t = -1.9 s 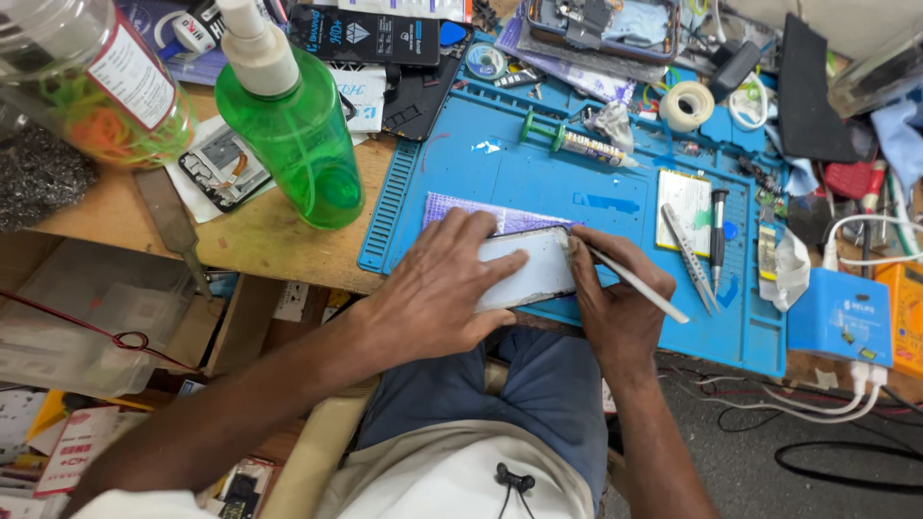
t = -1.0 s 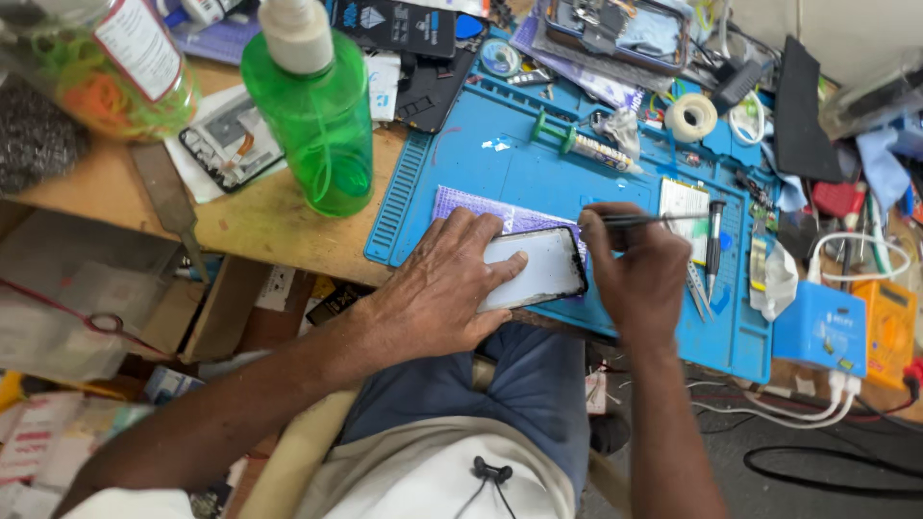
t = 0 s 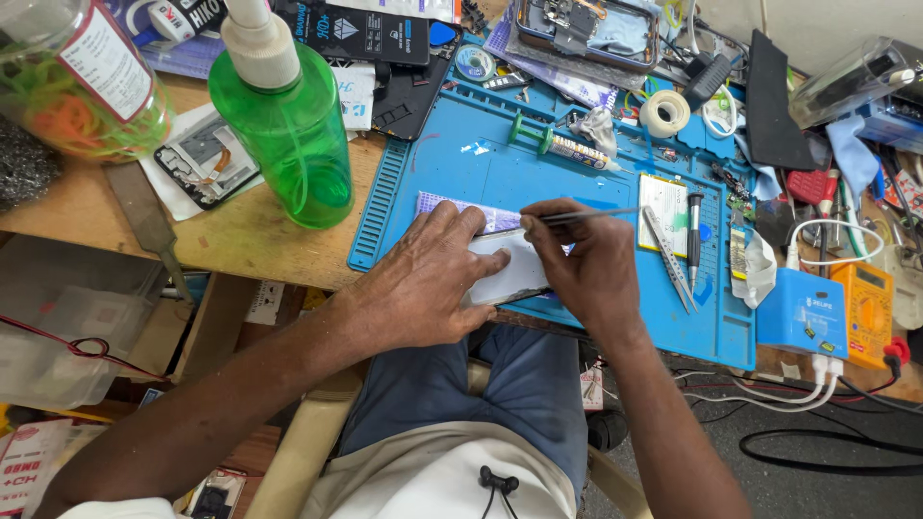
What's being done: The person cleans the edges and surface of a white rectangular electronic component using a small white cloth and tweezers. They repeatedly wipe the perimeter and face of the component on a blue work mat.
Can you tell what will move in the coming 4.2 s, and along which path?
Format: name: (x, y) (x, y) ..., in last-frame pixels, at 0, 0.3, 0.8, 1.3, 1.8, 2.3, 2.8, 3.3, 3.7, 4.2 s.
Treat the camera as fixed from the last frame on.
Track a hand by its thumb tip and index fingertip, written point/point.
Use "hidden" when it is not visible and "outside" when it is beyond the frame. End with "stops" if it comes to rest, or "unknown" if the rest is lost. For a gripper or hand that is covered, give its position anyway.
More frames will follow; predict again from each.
white rectangular phone display panel: (498, 268) (499, 268) (504, 266) (501, 272) (532, 279) (545, 279) (584, 269) (656, 286) (555, 277) (555, 277)
long silver tweezers: (581, 216) (597, 216) (623, 217) (611, 321) (644, 316) (679, 311) (726, 247) stops
small white cloth: (757, 270) (757, 270) (757, 270) (757, 270) (757, 270) (757, 270) (777, 282) (797, 296) (675, 285) (621, 260)
left hand: (487, 316)/(506, 257) (487, 315)/(507, 256) (484, 309)/(506, 253) (487, 312)/(517, 250) (501, 317)/(517, 265) (504, 318)/(524, 264) (512, 304)/(544, 246) (546, 323)/(579, 266) (662, 276)/(674, 259) (613, 252)/(620, 238)
right hand: (539, 216)/(541, 208) (558, 212)/(561, 206) (561, 215)/(563, 209) (567, 272)/(576, 252) (576, 278)/(583, 261) (582, 267)/(586, 253) (717, 258)/(728, 262) (848, 299)/(846, 287) (728, 280)/(721, 261) (666, 274)/(656, 250)

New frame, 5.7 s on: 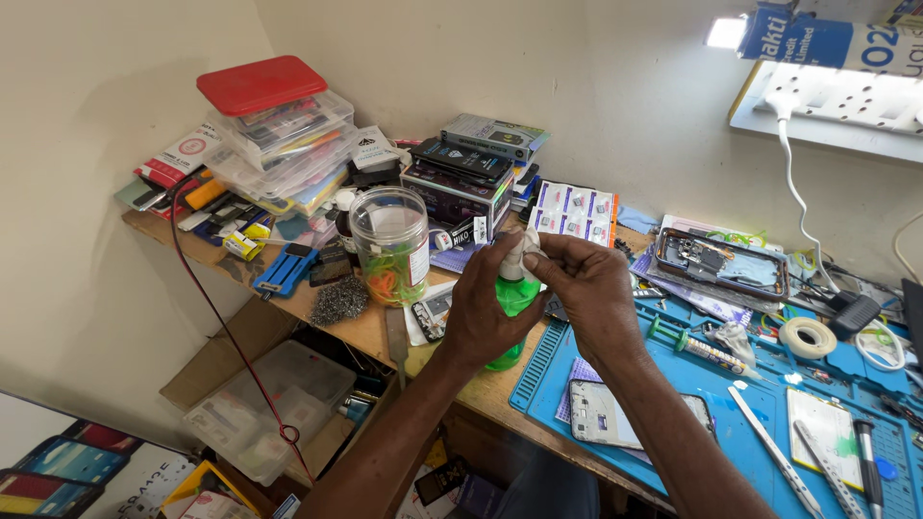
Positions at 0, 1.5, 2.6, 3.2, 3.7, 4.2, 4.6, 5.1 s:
white rectangular phone display panel: (637, 420) (622, 417) (603, 414) (600, 419) (601, 423) (602, 424) (600, 422) (592, 417)
small white cloth: (525, 251) (763, 454) (675, 412) (664, 395) (656, 395) (700, 421) (673, 412) (662, 405)
left hand: (543, 296)/(514, 233) (635, 480)/(661, 423) (625, 465)/(648, 423) (619, 472)/(649, 432) (620, 475)/(651, 436) (619, 478)/(653, 440) (619, 478)/(650, 439) (617, 470)/(643, 431)
right hand: (527, 260)/(524, 242) (752, 460)/(757, 446) (668, 422)/(686, 429) (660, 414)/(665, 409) (659, 430)/(654, 413) (709, 430)/(712, 424) (667, 424)/(679, 425) (662, 422)/(680, 424)

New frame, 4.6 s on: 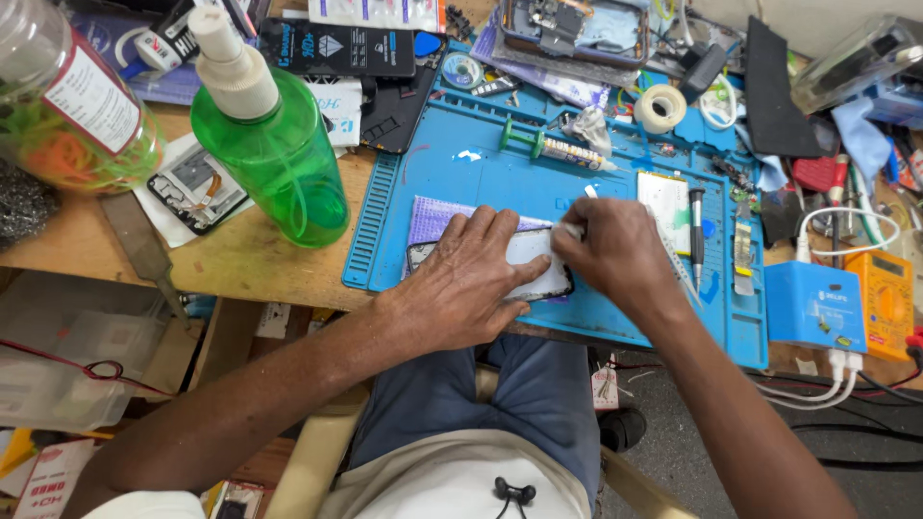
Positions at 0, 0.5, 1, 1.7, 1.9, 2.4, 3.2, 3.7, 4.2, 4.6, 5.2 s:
small white cloth: (568, 231) (562, 227) (514, 220) (563, 232) (472, 224) (457, 216) (516, 223) (433, 210) (448, 210) (433, 211) (486, 222)
left hand: (519, 312)/(545, 262) (516, 306)/(537, 256) (484, 294)/(506, 261) (480, 300)/(503, 265) (482, 300)/(508, 270) (478, 295)/(502, 263) (470, 295)/(499, 263) stops
right hand: (558, 233)/(570, 228) (554, 232)/(571, 227) (504, 229)/(503, 220) (567, 242)/(565, 231) (483, 235)/(486, 219) (464, 224)/(468, 210) (511, 238)/(514, 226) (435, 224)/(430, 209) (448, 224)/(452, 211) (452, 223)/(456, 214) (481, 232)/(480, 219)

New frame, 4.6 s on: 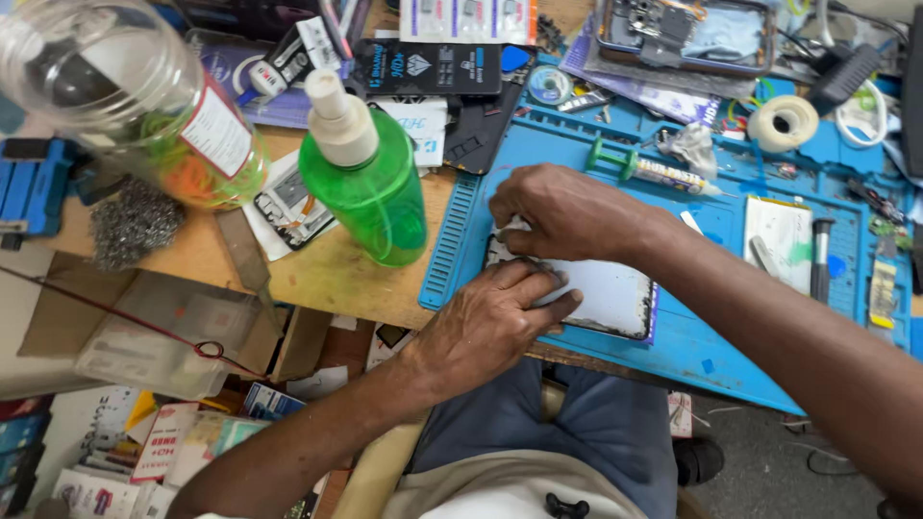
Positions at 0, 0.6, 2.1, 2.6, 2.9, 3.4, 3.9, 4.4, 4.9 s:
white rectangular phone display panel: (571, 288) (565, 292) (573, 292) (573, 293) (572, 304) (572, 308) (576, 306) (582, 303) (587, 301)
long silver tweezers: (692, 223) (692, 223) (692, 223) (692, 223) (692, 223) (692, 223) (692, 223) (692, 223) (704, 288)
small white cloth: (511, 228) (567, 245) (590, 245) (691, 296) (655, 306) (650, 275) (659, 258) (746, 120) (746, 120)
flat purple packet: (652, 310) (652, 310) (652, 310) (652, 310) (581, 274) (576, 270) stops
left hand: (551, 328)/(577, 296) (545, 330)/(572, 301) (553, 331)/(584, 299) (579, 345)/(629, 297) (592, 352)/(623, 306) (595, 350)/(623, 297) (596, 353)/(624, 304) (597, 363)/(623, 295) (599, 361)/(627, 281)
right hand: (530, 246)/(535, 236) (561, 259)/(562, 245) (588, 261)/(587, 248) (695, 292)/(702, 280) (655, 300)/(665, 297) (644, 277)/(653, 267) (671, 245)/(670, 239) (758, 326)/(771, 302) (730, 344)/(735, 315)

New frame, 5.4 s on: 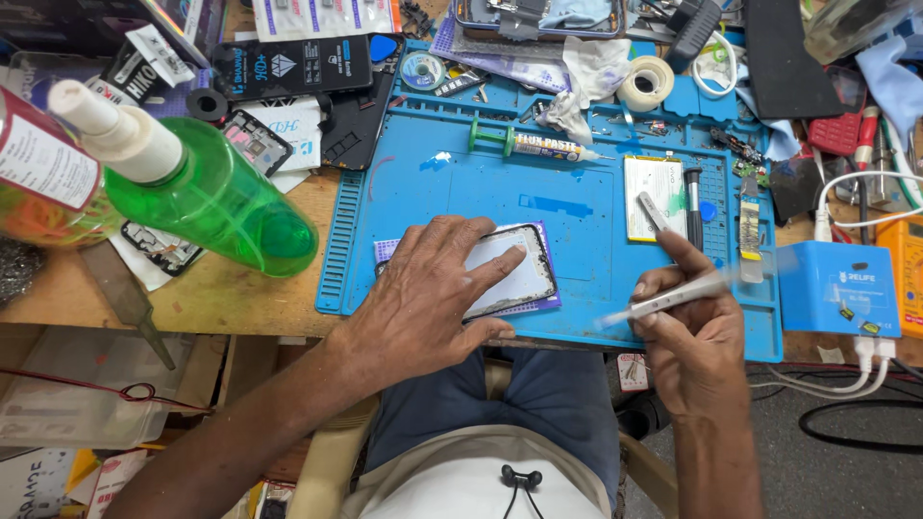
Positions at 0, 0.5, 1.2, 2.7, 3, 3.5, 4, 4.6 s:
long silver tweezers: (681, 294) (623, 332) (591, 332) (621, 328) stops
left hand: (507, 336)/(519, 250) (500, 323)/(516, 260) (495, 324)/(504, 272) (495, 322)/(501, 276) (493, 321)/(500, 273) (495, 322)/(502, 269) (494, 320)/(504, 271) (495, 320)/(510, 265)
right hand: (647, 316)/(664, 252) (562, 288)/(571, 262) (542, 286)/(547, 260) (561, 280)/(563, 264) stops

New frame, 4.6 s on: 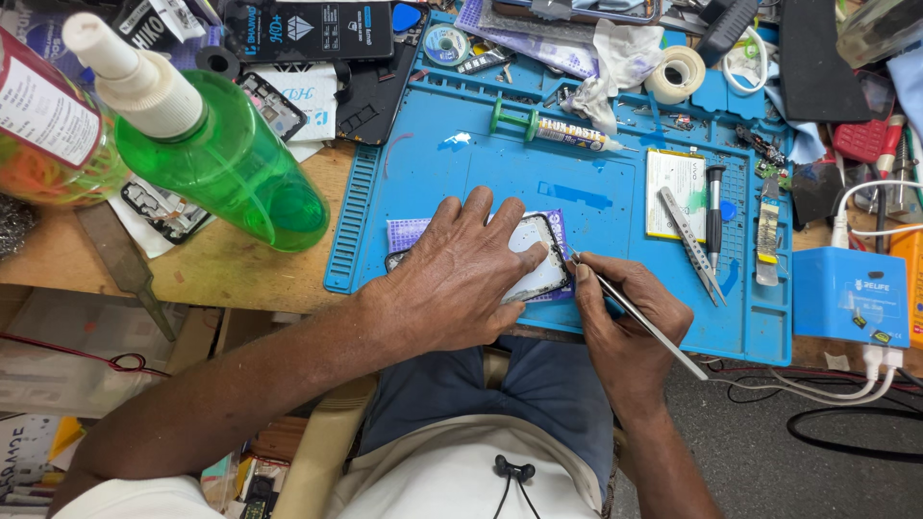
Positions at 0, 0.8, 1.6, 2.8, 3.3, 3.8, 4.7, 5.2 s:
long silver tweezers: (645, 320) (635, 316) (623, 318) (615, 319) (622, 310) (625, 293) (624, 310) (630, 323)
right hand: (581, 269)/(584, 251) (576, 264)/(583, 245) (569, 261)/(577, 244) (562, 255)/(573, 239) (562, 246)/(571, 231) (563, 246)/(568, 228) (567, 250)/(575, 239) (574, 268)/(580, 254)

